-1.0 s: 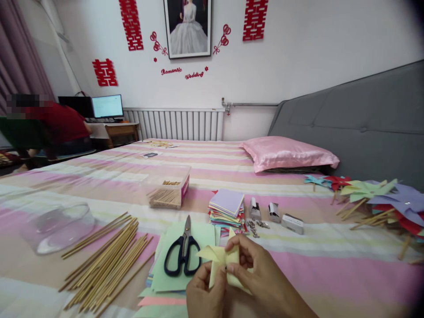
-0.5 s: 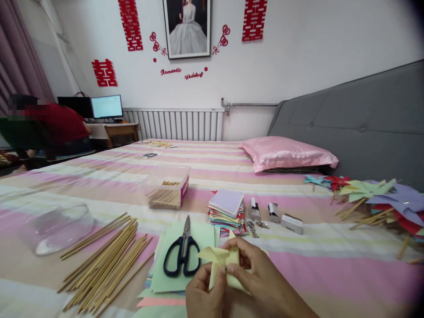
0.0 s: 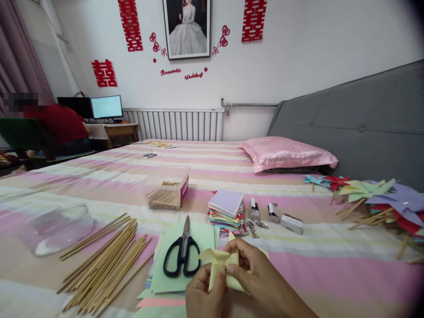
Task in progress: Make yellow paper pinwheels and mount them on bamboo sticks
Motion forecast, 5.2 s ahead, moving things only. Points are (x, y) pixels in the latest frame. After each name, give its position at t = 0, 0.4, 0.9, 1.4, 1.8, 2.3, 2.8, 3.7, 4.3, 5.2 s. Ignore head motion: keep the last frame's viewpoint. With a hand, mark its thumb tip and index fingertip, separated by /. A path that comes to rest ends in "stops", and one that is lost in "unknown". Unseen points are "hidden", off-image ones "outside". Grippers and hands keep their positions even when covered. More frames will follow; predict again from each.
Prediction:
yellow paper pinwheel: (223, 261) (223, 262) (223, 262) (223, 263) (224, 264) (222, 258) (227, 259) (234, 252) (239, 247) (246, 285)
bamboo stick: (127, 283) (127, 283) (127, 283) (127, 283) (127, 283) (127, 283) (127, 283) (133, 276) (165, 257) (227, 277)
right hand: (232, 269)/(224, 259) (232, 268)/(224, 261) (233, 269)/(224, 261) (233, 269)/(226, 262) (233, 268)/(228, 263) (231, 264)/(226, 233) (225, 264)/(222, 265) (231, 252)/(224, 247) (237, 248)/(234, 250) (242, 283)/(240, 288)

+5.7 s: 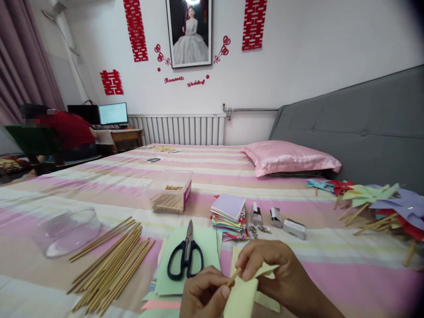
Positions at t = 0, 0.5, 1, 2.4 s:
yellow paper pinwheel: (246, 286) (244, 289) (244, 289) (235, 295)
left hand: (230, 286)/(234, 284) (229, 289)/(234, 286) (229, 289)/(234, 285) (227, 309)/(227, 285)

